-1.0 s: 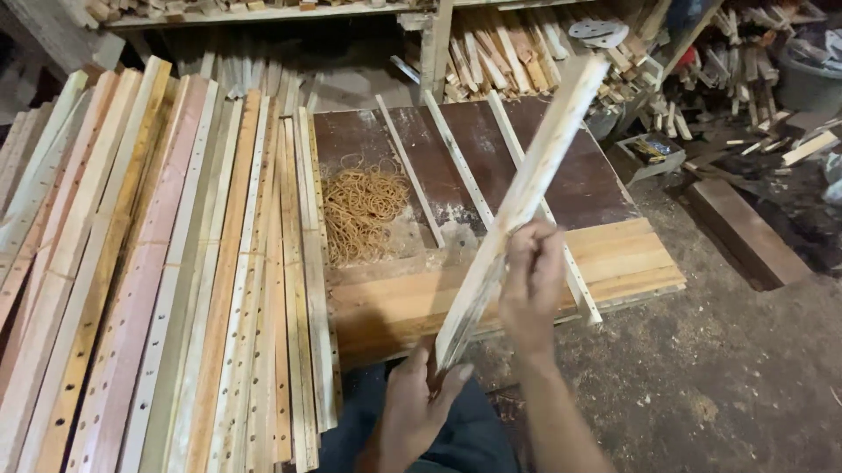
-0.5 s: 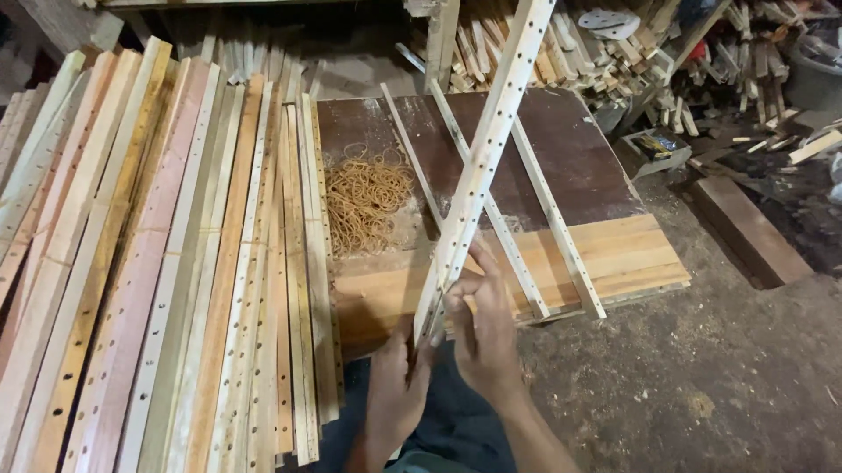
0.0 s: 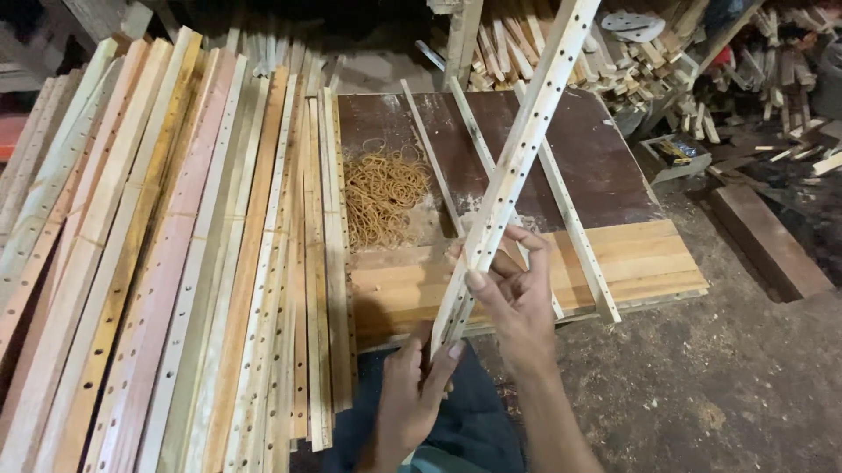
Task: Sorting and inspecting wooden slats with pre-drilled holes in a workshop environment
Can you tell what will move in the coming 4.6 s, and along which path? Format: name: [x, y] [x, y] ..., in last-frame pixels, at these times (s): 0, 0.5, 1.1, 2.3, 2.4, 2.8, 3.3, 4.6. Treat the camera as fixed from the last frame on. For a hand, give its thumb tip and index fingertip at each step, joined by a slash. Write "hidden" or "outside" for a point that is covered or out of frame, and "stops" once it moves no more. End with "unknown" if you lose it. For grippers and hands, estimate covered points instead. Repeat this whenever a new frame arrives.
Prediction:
bundle of pale drilled wooden slats: [509, 177] [418, 248] [232, 271] [54, 301] [51, 299] [85, 251] [85, 251] hidden
single pale drilled wooden slat: [501, 189] [501, 189] [501, 189] [501, 189] [501, 189] [501, 189] [501, 189] [495, 162]
left hand: [457, 342]/[459, 338] [377, 352]/[425, 330] [226, 420]/[272, 334] [26, 471]/[119, 351] [36, 463]/[129, 347] [214, 401]/[252, 332] [459, 311]/[474, 300] [518, 261]/[501, 237]
right hand: [466, 274]/[499, 230] [411, 232]/[422, 207] [208, 210]/[257, 176] [36, 218]/[74, 187] [52, 211]/[76, 192] [210, 202]/[215, 178] [446, 226]/[443, 216] [536, 287]/[533, 261]

